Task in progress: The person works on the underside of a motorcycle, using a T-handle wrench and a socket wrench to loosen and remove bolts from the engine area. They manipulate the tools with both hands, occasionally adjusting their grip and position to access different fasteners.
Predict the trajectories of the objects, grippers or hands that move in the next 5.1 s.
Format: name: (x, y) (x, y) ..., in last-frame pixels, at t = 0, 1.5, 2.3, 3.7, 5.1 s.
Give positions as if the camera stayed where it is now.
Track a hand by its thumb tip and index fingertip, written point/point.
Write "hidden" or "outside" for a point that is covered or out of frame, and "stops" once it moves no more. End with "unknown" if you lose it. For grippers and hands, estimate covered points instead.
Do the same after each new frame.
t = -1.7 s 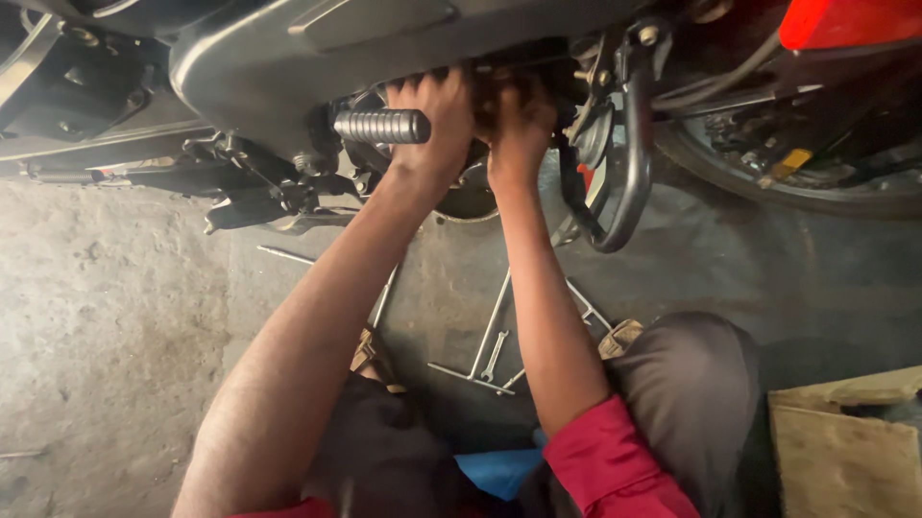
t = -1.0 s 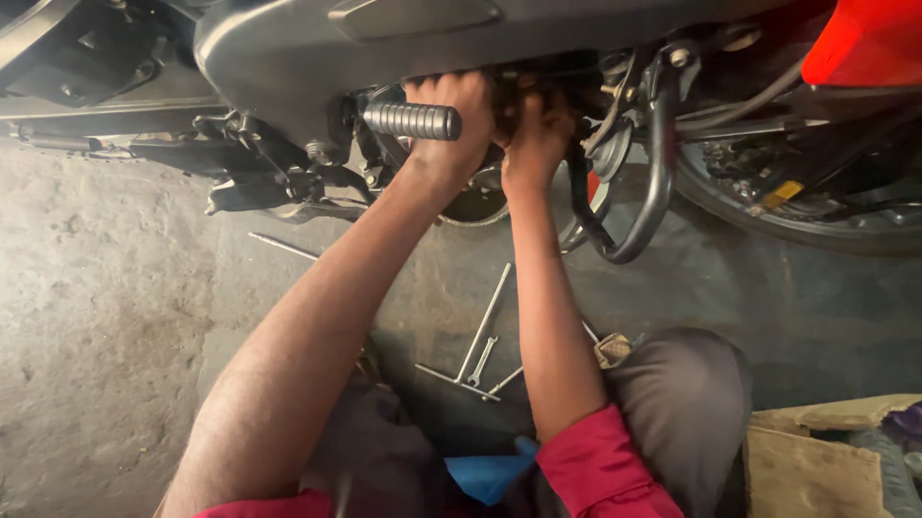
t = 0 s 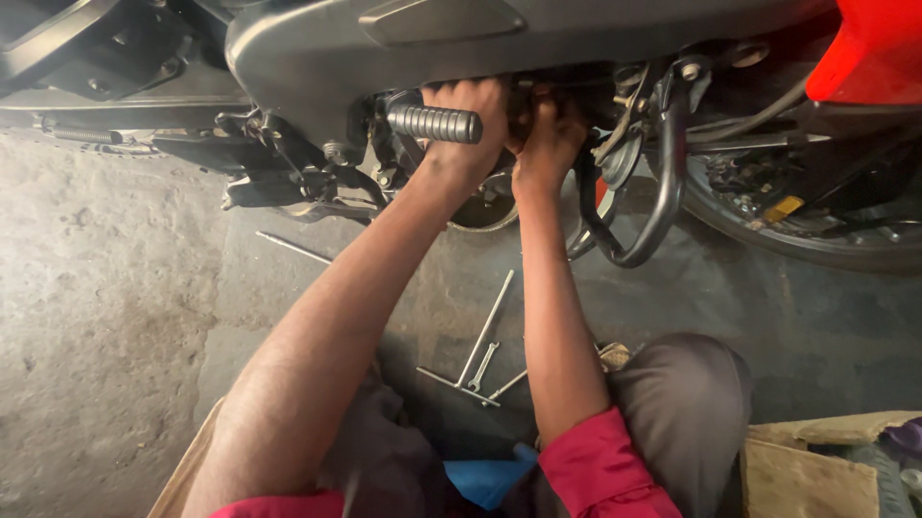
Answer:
left hand: (502, 110)/(497, 94) (497, 106)/(493, 66) (497, 110)/(494, 93) (498, 105)/(491, 96) (462, 121)/(427, 96)
right hand: (543, 94)/(540, 93) (540, 93)/(536, 94) (540, 95)/(534, 92) (540, 92)/(538, 89) (460, 99)/(458, 82)

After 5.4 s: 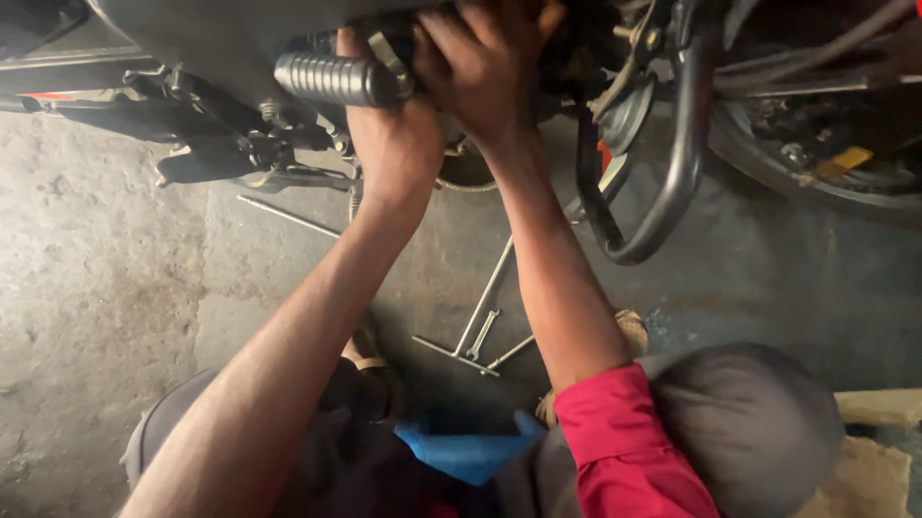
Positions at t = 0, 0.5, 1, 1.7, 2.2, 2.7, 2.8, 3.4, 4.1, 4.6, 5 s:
left hand: (407, 50)/(378, 18) (401, 60)/(391, 20) (403, 77)/(387, 18) (408, 97)/(386, 30) (407, 66)/(384, 21) (401, 61)/(382, 19) (396, 71)/(389, 20) (407, 75)/(382, 6) (448, 111)/(435, 14) (450, 63)/(466, 15) (444, 49)/(451, 33)
right hand: (422, 29)/(422, 5) (420, 27)/(424, 13) (415, 27)/(424, 25) (416, 24)/(425, 32) (422, 29)/(433, 35) (419, 27)/(426, 3) (419, 26)/(423, 8) (422, 15)/outside (515, 59)/(519, 46) (525, 5)/(512, 9) (528, 7)/(521, 17)

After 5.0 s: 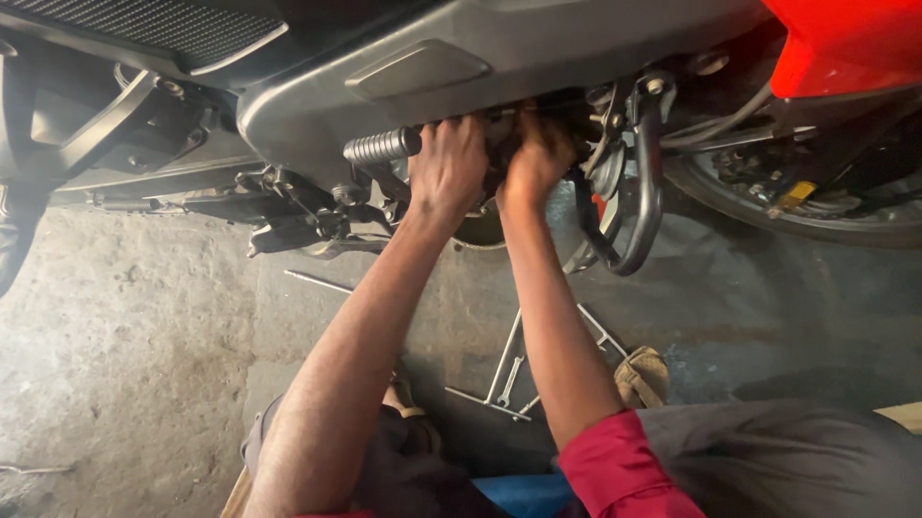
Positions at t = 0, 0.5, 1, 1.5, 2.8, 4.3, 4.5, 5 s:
left hand: (469, 139)/(472, 128) (470, 137)/(480, 123) (481, 132)/(488, 115) (488, 127)/(487, 110) (499, 127)/(486, 116) (483, 128)/(485, 113) (488, 127)/(481, 118) (484, 130)/(481, 120)
right hand: (527, 106)/(523, 113) (528, 104)/(522, 117) (546, 103)/(536, 101) (534, 109)/(530, 111) (536, 104)/(529, 106) (526, 103)/(530, 104) stops

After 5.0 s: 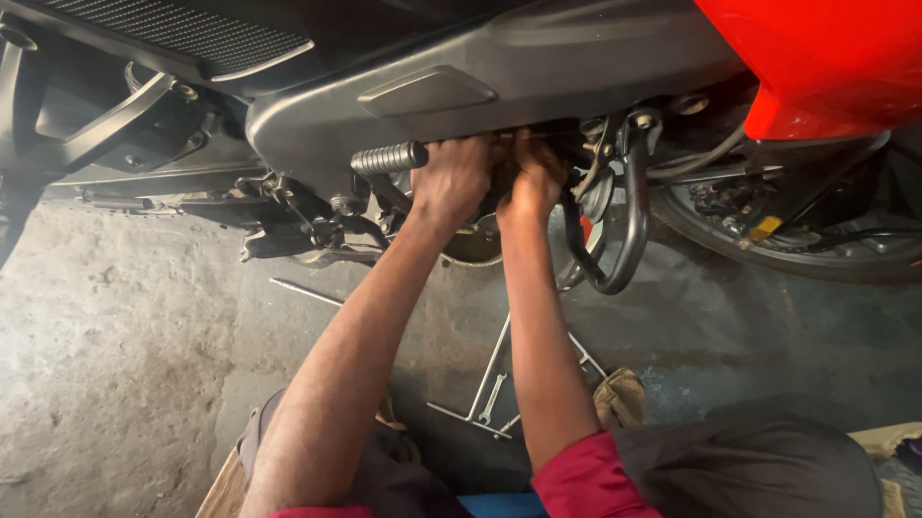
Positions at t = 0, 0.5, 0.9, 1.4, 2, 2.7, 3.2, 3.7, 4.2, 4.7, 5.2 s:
left hand: (482, 152)/(479, 142) (475, 167)/(481, 141) (482, 162)/(484, 146) (486, 154)/(487, 142) (474, 162)/(477, 154) (506, 200)/(509, 153) (507, 248)/(530, 209) (545, 234)/(539, 222) (571, 210)/(567, 193) (558, 206)/(567, 183) (551, 201)/(568, 186)
right hand: (521, 132)/(525, 125) (526, 131)/(529, 129) (537, 129)/(535, 129) (540, 133)/(536, 134) (536, 118)/(536, 115) (547, 161)/(534, 150) (537, 212)/(530, 212) (553, 240)/(550, 228) (601, 262)/(585, 252) (585, 241)/(582, 224) (571, 223)/(584, 221)

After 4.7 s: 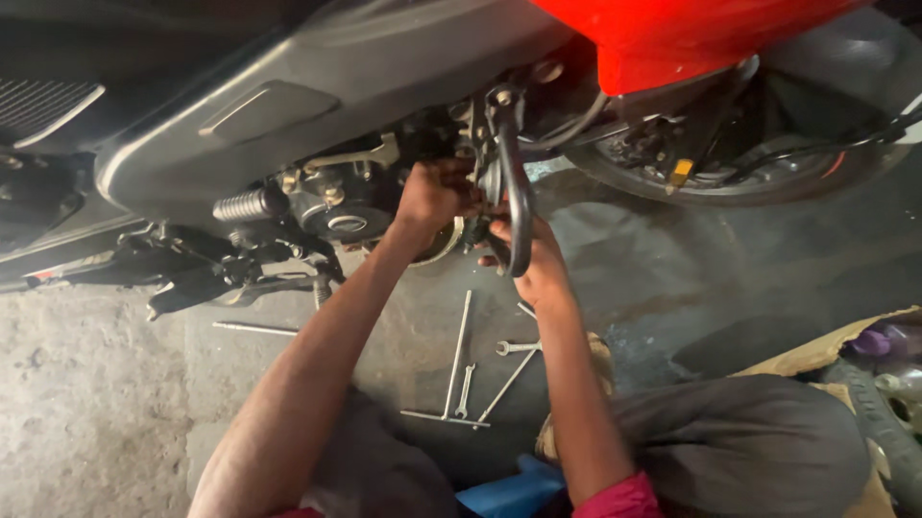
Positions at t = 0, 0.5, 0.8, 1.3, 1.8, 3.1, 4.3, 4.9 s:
kick-start lever with ribbed rubber grip: (249, 206) (249, 206) (249, 206) (249, 206) (249, 206) (304, 183) (289, 177) (296, 175)
left hand: (471, 192)/(475, 167) (463, 189)/(475, 170) (466, 205)/(476, 178) (434, 222)/(444, 197) (366, 305)/(363, 274) (294, 199)/(275, 176) (295, 194)/(251, 179) (284, 196)/(250, 182)
right hand: (499, 224)/(495, 206) (484, 208)/(496, 203) (502, 207)/(505, 206) (495, 194)/(502, 177) (513, 223)/(513, 219) (520, 348)/(519, 350) (512, 356)/(512, 358) (512, 358)/(511, 360)

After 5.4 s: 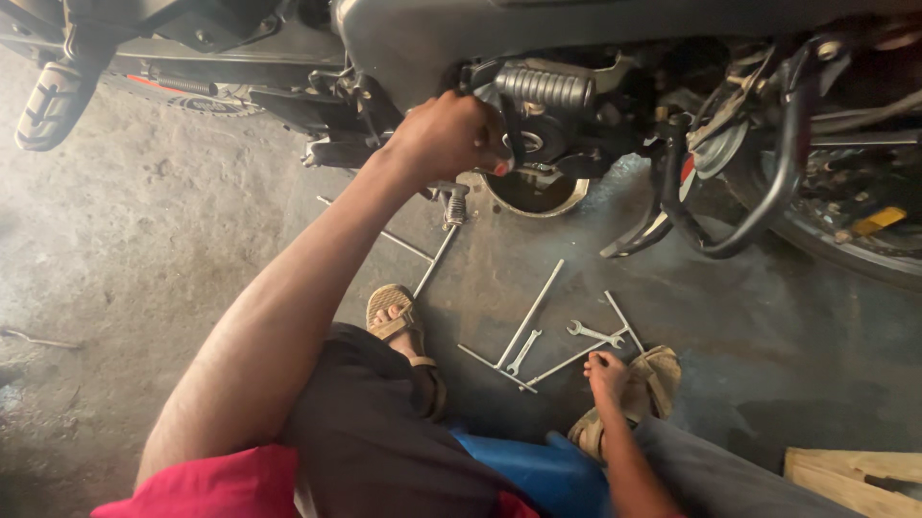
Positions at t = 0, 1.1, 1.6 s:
kick-start lever with ribbed rubber grip: (545, 86) (513, 65) (489, 64)
small dark bolt: (601, 361) (612, 359) (625, 359)
right hand: (587, 339)/(585, 341) (605, 340)/(602, 341) (620, 335)/(618, 338)

